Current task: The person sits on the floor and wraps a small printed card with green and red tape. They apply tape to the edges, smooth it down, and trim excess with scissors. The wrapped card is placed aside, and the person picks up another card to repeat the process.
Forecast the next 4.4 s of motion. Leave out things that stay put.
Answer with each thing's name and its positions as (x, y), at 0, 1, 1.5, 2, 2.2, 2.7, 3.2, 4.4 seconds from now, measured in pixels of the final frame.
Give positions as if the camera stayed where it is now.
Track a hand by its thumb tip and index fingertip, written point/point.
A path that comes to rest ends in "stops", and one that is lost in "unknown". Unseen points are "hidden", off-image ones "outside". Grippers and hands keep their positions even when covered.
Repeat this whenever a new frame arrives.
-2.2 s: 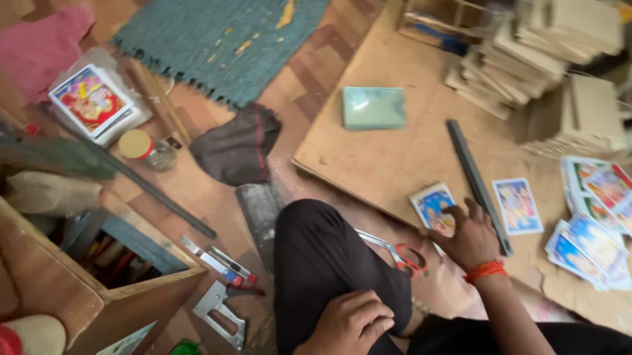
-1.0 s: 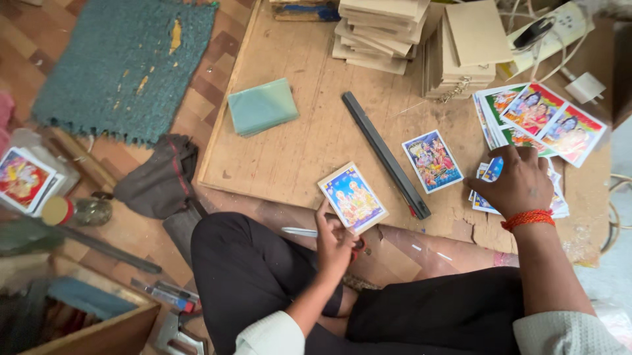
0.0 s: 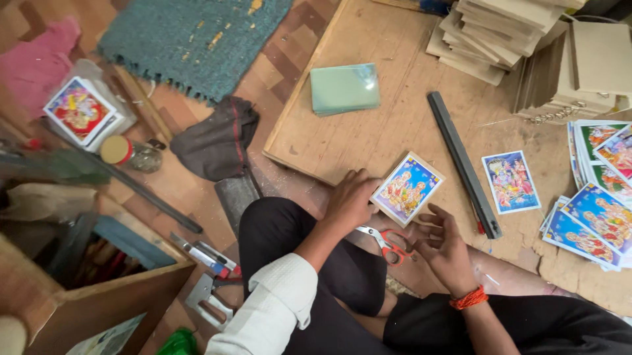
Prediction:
left hand: (374, 206)/(384, 181) (282, 237)/(283, 221) outside outside outside outside outside outside

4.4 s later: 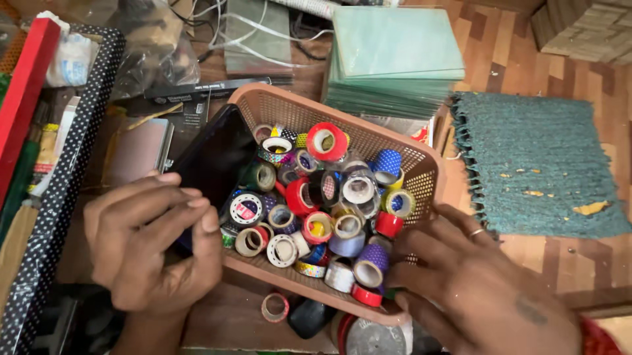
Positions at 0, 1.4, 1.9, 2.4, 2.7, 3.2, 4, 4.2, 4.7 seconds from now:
green tape roll: (392, 290) outside outside outside outside outside outside outside outside
left hand: (205, 197)/(198, 200) outside outside outside outside outside outside outside outside
right hand: (414, 311)/(396, 288) outside outside outside outside outside outside outside outside

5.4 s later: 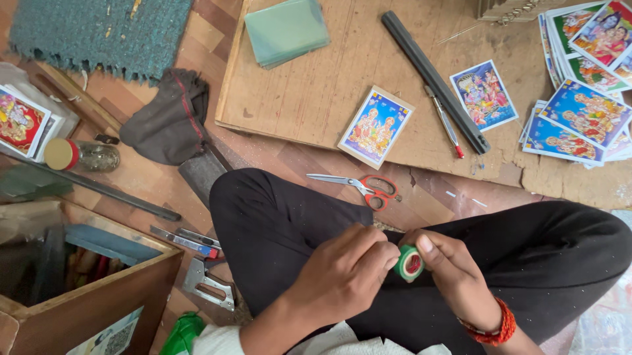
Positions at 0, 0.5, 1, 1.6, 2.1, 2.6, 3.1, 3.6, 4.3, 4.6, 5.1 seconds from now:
green tape roll: (409, 263) (378, 195) hidden hidden hidden hidden hidden hidden hidden hidden hidden
left hand: (389, 261)/(387, 255) (360, 191)/(363, 198) (342, 146)/(337, 147) (346, 146)/(341, 147) (346, 146)/(341, 147) (346, 147)/(340, 148) (361, 148)/(332, 125) (352, 138)/(342, 118) (337, 111)/(334, 99) (302, 54)/(297, 9) (442, 40)/(433, 21)
right hand: (421, 238)/(401, 258) (383, 202)/(379, 185) (392, 191)/(385, 177) (396, 189)/(384, 175) (395, 189)/(385, 175) (392, 184)/(384, 173) (397, 183)/(384, 170) (401, 184)/(388, 169) (402, 183)/(384, 160) (395, 179)/(381, 158) (390, 183)/(381, 160)

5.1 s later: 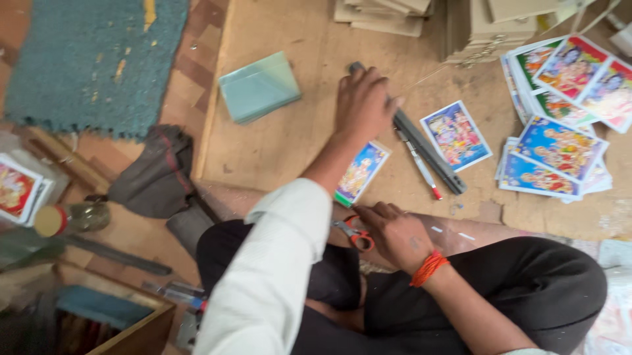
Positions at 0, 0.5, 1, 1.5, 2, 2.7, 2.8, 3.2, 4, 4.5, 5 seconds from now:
small blue deity card on a backing board: (359, 173) (359, 173) (359, 173) (359, 173) (359, 173) (360, 184) (362, 185) (384, 182) stops
green tape roll: hidden hidden (373, 223) (362, 228) (357, 239) (404, 226) (402, 226) (412, 217) (376, 244) stops
thin silver blade: hidden (417, 71) (343, 225) hidden hidden hidden hidden hidden (340, 227) hidden hidden
left hand: (402, 96)/(391, 80) (401, 101)/(398, 89) (344, 227)/(349, 214) (346, 227)/(350, 213) (315, 198)/(324, 179) (339, 205)/(343, 171) (338, 204)/(337, 171) (363, 220)/(355, 205) (363, 215)/(362, 219) (349, 184)/(343, 184) (350, 185)/(343, 184)
right hand: (369, 230)/(358, 207) (362, 240)/(359, 210) (361, 226)/(367, 191) (362, 235)/(358, 199) (366, 237)/(356, 211) (417, 220)/(407, 210) (415, 223)/(405, 214) (423, 217)/(418, 203) (375, 245)/(378, 234) (373, 244)/(370, 229) (373, 244)/(372, 228)

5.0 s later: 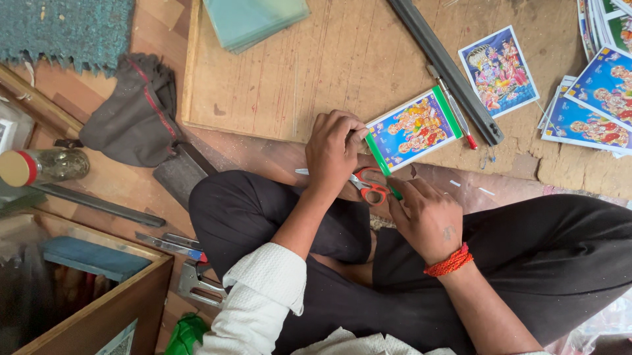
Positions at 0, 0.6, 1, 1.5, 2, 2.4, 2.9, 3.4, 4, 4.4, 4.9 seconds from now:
small blue deity card on a backing board: (413, 130) (413, 130) (413, 130) (407, 113) (404, 110) (404, 107) (405, 114) stops
green tape roll: (396, 193) (397, 189) (398, 191) (385, 162) stops
left hand: (366, 129)/(359, 128) (363, 127)/(357, 125) (364, 125)/(355, 119) (357, 130)/(360, 106) (357, 153)/(350, 114) (352, 130)/(349, 107) (373, 113)/(354, 112) (371, 113)/(356, 112) (368, 114)/(357, 114) (377, 131)/(358, 115) (376, 137)/(357, 112)
right hand: (390, 198)/(390, 181) (394, 192)/(390, 177) (394, 192)/(389, 177) (408, 173)/(409, 145) (391, 159)/(399, 105) (375, 172)/(363, 132) (395, 167)/(387, 112) (371, 130)/(394, 117) (392, 158)/(387, 119) (393, 165)/(385, 121) (406, 162)/(387, 126)

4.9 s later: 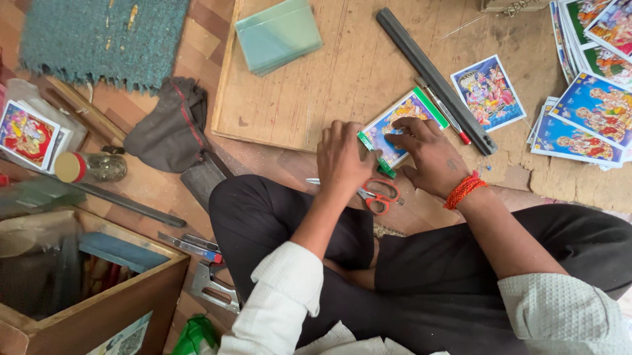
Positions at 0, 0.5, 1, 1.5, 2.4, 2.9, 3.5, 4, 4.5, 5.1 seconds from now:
small blue deity card on a backing board: (403, 128) (403, 128) (403, 128) (404, 127) (405, 128) (374, 129) (380, 127) (378, 139) (387, 145) (390, 147)
green tape roll: (387, 172) (387, 172) (390, 172) (402, 184) (449, 154) (439, 150) stops
thin silver blade: hidden (307, 129) (327, 148) (373, 193) hidden hidden hidden hidden hidden hidden
left hand: (378, 149)/(361, 126) (323, 129)/(304, 113) (334, 142)/(332, 137) (364, 186)/(374, 176) (389, 167)/(376, 126) (328, 145)/(336, 128) (344, 139)/(345, 125) (341, 156)/(343, 131) (349, 150)/(348, 145) (355, 152)/(353, 145)
right hand: (406, 173)/(388, 139) (393, 194)/(405, 175) (387, 182)/(409, 164) (389, 191)/(404, 147) (452, 164)/(460, 150) (511, 120)/(522, 97) (505, 121)/(550, 79) (378, 166)/(384, 130) (403, 189)/(413, 154) (412, 184)/(418, 152)

